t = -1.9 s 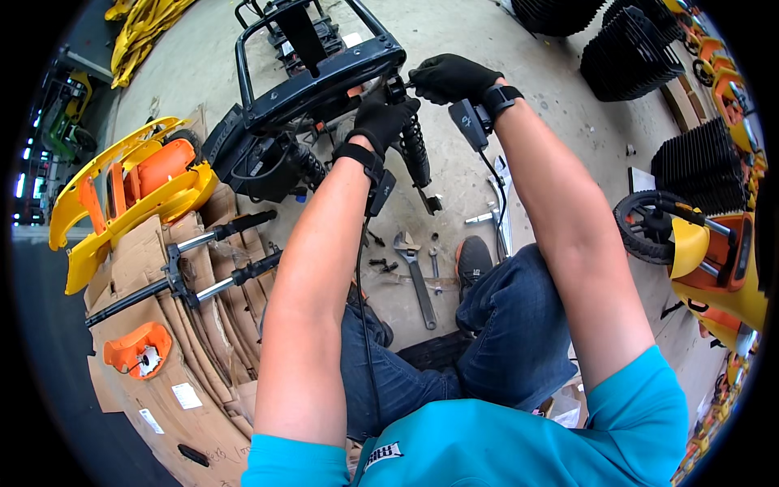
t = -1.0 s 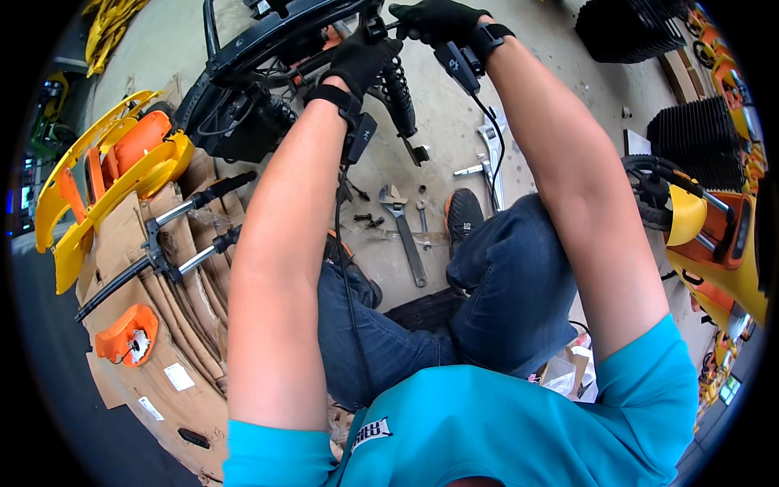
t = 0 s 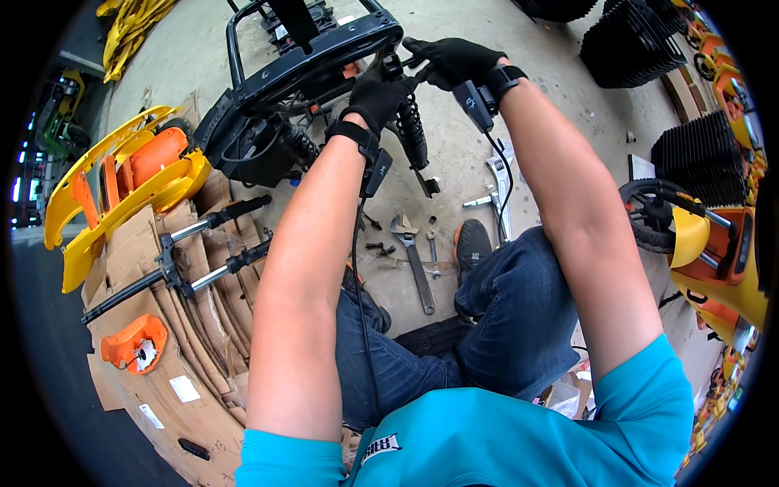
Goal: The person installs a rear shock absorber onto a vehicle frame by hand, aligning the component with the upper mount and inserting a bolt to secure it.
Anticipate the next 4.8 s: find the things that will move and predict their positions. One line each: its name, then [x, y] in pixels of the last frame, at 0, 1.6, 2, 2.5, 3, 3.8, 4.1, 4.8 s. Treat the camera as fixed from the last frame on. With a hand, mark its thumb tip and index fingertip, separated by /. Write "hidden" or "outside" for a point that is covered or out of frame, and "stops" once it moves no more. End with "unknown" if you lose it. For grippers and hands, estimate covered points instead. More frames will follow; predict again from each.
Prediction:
dark metal bolt: [405, 63] [413, 62] [411, 62] [403, 64] [405, 65] [398, 67] [397, 67] [418, 75]
left hand: [414, 79]/[401, 76] [421, 85]/[407, 78] [419, 78]/[403, 78] [414, 84]/[403, 78] [413, 82]/[401, 79] [406, 81]/[399, 80] [401, 81]/[397, 75] [397, 95]/[395, 89]
right hand: [411, 65]/[413, 68] [418, 51]/[414, 59] [420, 63]/[417, 63] [408, 59]/[411, 63] [409, 58]/[410, 60] [406, 56]/[400, 61] [403, 55]/[399, 62] [430, 65]/[419, 71]

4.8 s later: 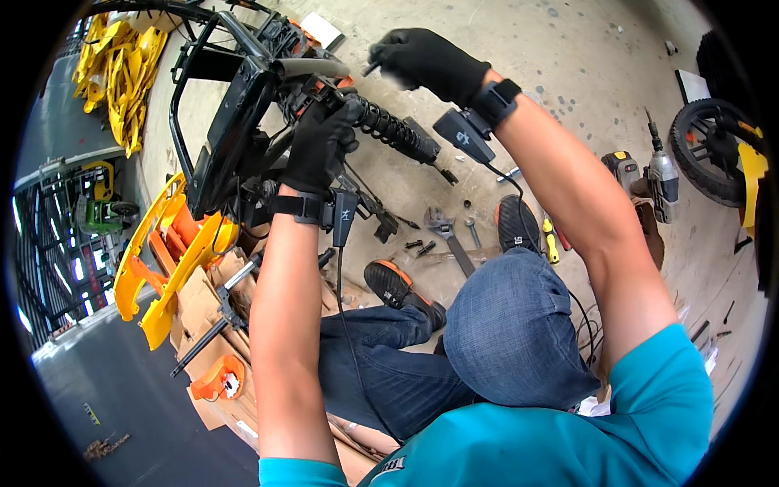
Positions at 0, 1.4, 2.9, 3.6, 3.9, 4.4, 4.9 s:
black coil-spring shock absorber: [389, 128] [408, 247] [449, 253] [476, 250] [502, 217] [508, 198] [483, 215]
dark metal bolt: [370, 69] hidden hidden hidden [443, 214] [433, 208] [436, 212]
left hand: [354, 105]/[353, 97] [498, 236]/[487, 207] [423, 192]/[445, 197] [454, 215]/[456, 227] [441, 217]/[448, 218] stops
right hand: [376, 53]/[371, 63] [473, 202]/[455, 191] [526, 240]/[523, 213] [533, 224]/[530, 210] [552, 212]/[553, 198] [537, 206]/[549, 197] [513, 198]/[508, 188]

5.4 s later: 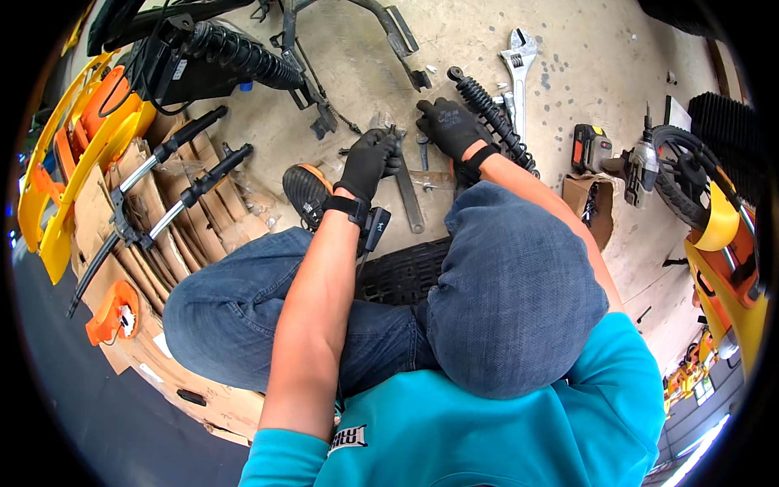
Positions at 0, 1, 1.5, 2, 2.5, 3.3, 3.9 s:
dark metal bolt: [392, 130] [393, 111] [337, 195] [387, 178] [417, 180] [416, 184] [403, 162]
small metal nut: [432, 124] [648, 348] [326, 270] [393, 207] [433, 192] [431, 206] hidden
left hand: [393, 135]/[397, 140] [376, 159]/[393, 115] [313, 236]/[328, 188] [367, 207]/[367, 179] [408, 202]/[399, 175] [410, 203]/[410, 179] [391, 183]/[389, 155]
right hand: [425, 120]/[426, 113] [638, 224]/[560, 61] [406, 232]/[360, 149] [428, 200]/[398, 147] [455, 193]/[433, 156] [438, 199]/[436, 177] [429, 182]/[425, 141]

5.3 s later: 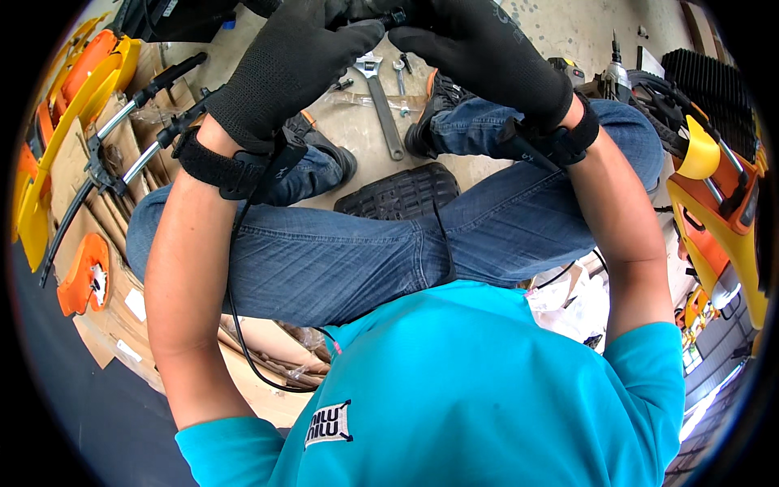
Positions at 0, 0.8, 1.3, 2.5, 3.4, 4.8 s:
dark metal bolt: [385, 21] [380, 13] outside hidden hidden hidden
small metal nut: [398, 17] [392, 10] hidden hidden outside [364, 2]
dark metal bolt: [407, 63] [407, 63] [407, 63] hidden outside [390, 1]
left hand: [372, 33]/[369, 19] [370, 28]/[367, 17] [362, 6]/outside outside outside outside
right hand: [394, 27]/[391, 3] [389, 16]/outside outside [404, 47]/[411, 39] outside [430, 1]/outside

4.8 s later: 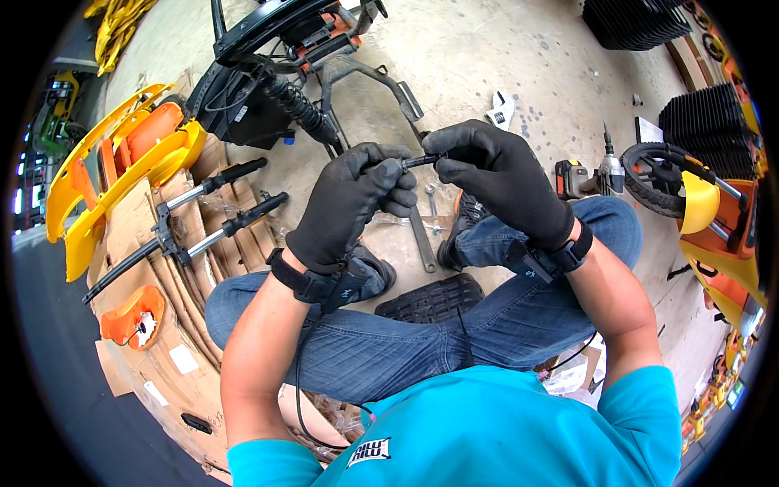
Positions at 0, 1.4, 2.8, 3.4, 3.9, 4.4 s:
dark metal bolt: [420, 161] [437, 166] [415, 164] hidden hidden hidden
left hand: [395, 161]/[405, 157] [408, 175]/[418, 166] [395, 174]/[403, 164] [346, 190]/[333, 181] [318, 110]/[294, 103] [310, 102]/[302, 101]
right hand: [445, 167]/[433, 147] [441, 167]/[432, 165] [435, 171]/[436, 170] [440, 176]/[444, 154] [450, 182]/[451, 157] [444, 192]/[448, 167]

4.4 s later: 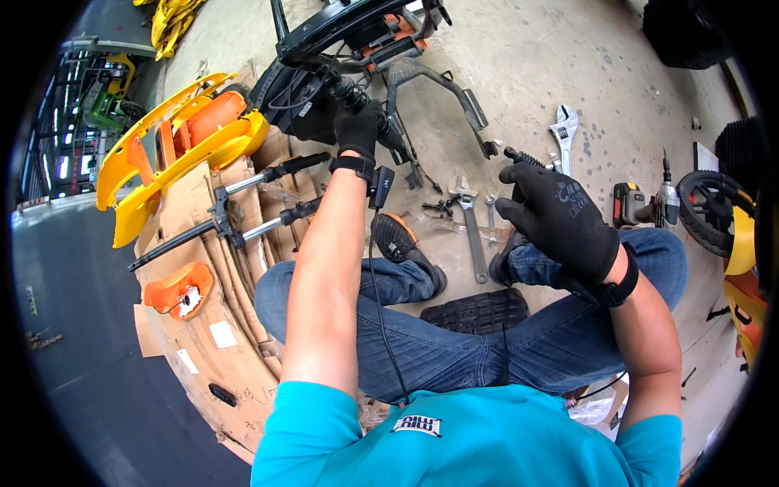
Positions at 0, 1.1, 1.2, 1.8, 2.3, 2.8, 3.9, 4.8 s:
black coil-spring shock absorber: [359, 103] [373, 162] [367, 164] [376, 133] [371, 141] [373, 136] [369, 135] [356, 147]
left hand: [376, 103]/[368, 101] [371, 114]/[372, 117] [369, 120]/[370, 122] [382, 110]/[374, 105] [385, 108]/[382, 106] [393, 107]/[392, 106] [352, 50]/[330, 32] [380, 25]/[350, 24]
right hand: [503, 208]/[509, 183] [499, 219]/[506, 193] [498, 219]/[504, 194] [501, 218]/[500, 192] [496, 223]/[498, 198] [489, 211]/[492, 189] [385, 185]/[389, 168] [365, 199]/[374, 185]

